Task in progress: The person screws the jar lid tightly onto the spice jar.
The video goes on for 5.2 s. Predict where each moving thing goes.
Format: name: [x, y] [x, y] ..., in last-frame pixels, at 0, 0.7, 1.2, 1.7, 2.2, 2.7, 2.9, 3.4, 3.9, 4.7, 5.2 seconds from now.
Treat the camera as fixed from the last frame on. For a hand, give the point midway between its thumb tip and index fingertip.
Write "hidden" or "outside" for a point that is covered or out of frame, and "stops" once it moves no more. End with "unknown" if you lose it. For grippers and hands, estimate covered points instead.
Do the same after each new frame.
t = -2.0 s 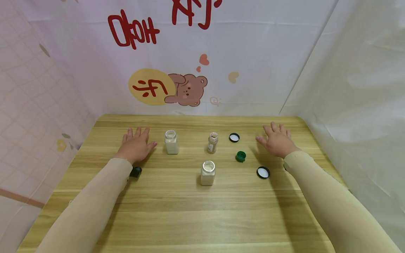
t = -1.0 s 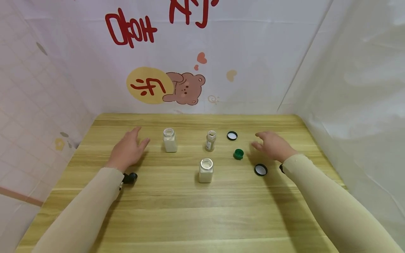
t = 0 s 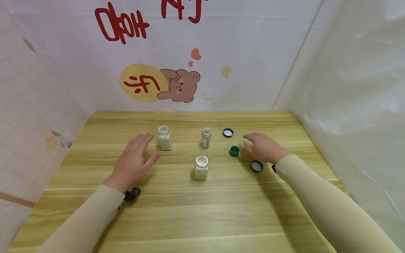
black jar lid with white liner: [256, 166] [256, 166] [255, 165] [255, 166] [254, 165] [251, 161] [250, 161] [241, 160] [226, 158] [215, 158] [215, 157]
left hand: [156, 146] [181, 159] [191, 163] [199, 165] [202, 167] stops
right hand: [244, 143] [243, 154] [251, 165] [256, 169] [255, 167] [253, 164] [251, 164] [242, 162] [226, 161] [215, 162] [214, 161]

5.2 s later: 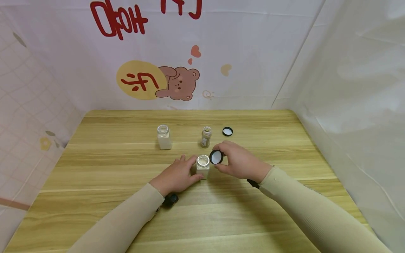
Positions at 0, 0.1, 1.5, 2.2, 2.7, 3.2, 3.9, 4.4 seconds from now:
black jar lid with white liner: [216, 157] [216, 157] [207, 158] [204, 159] stops
right hand: [214, 161] [214, 161] [204, 163] stops

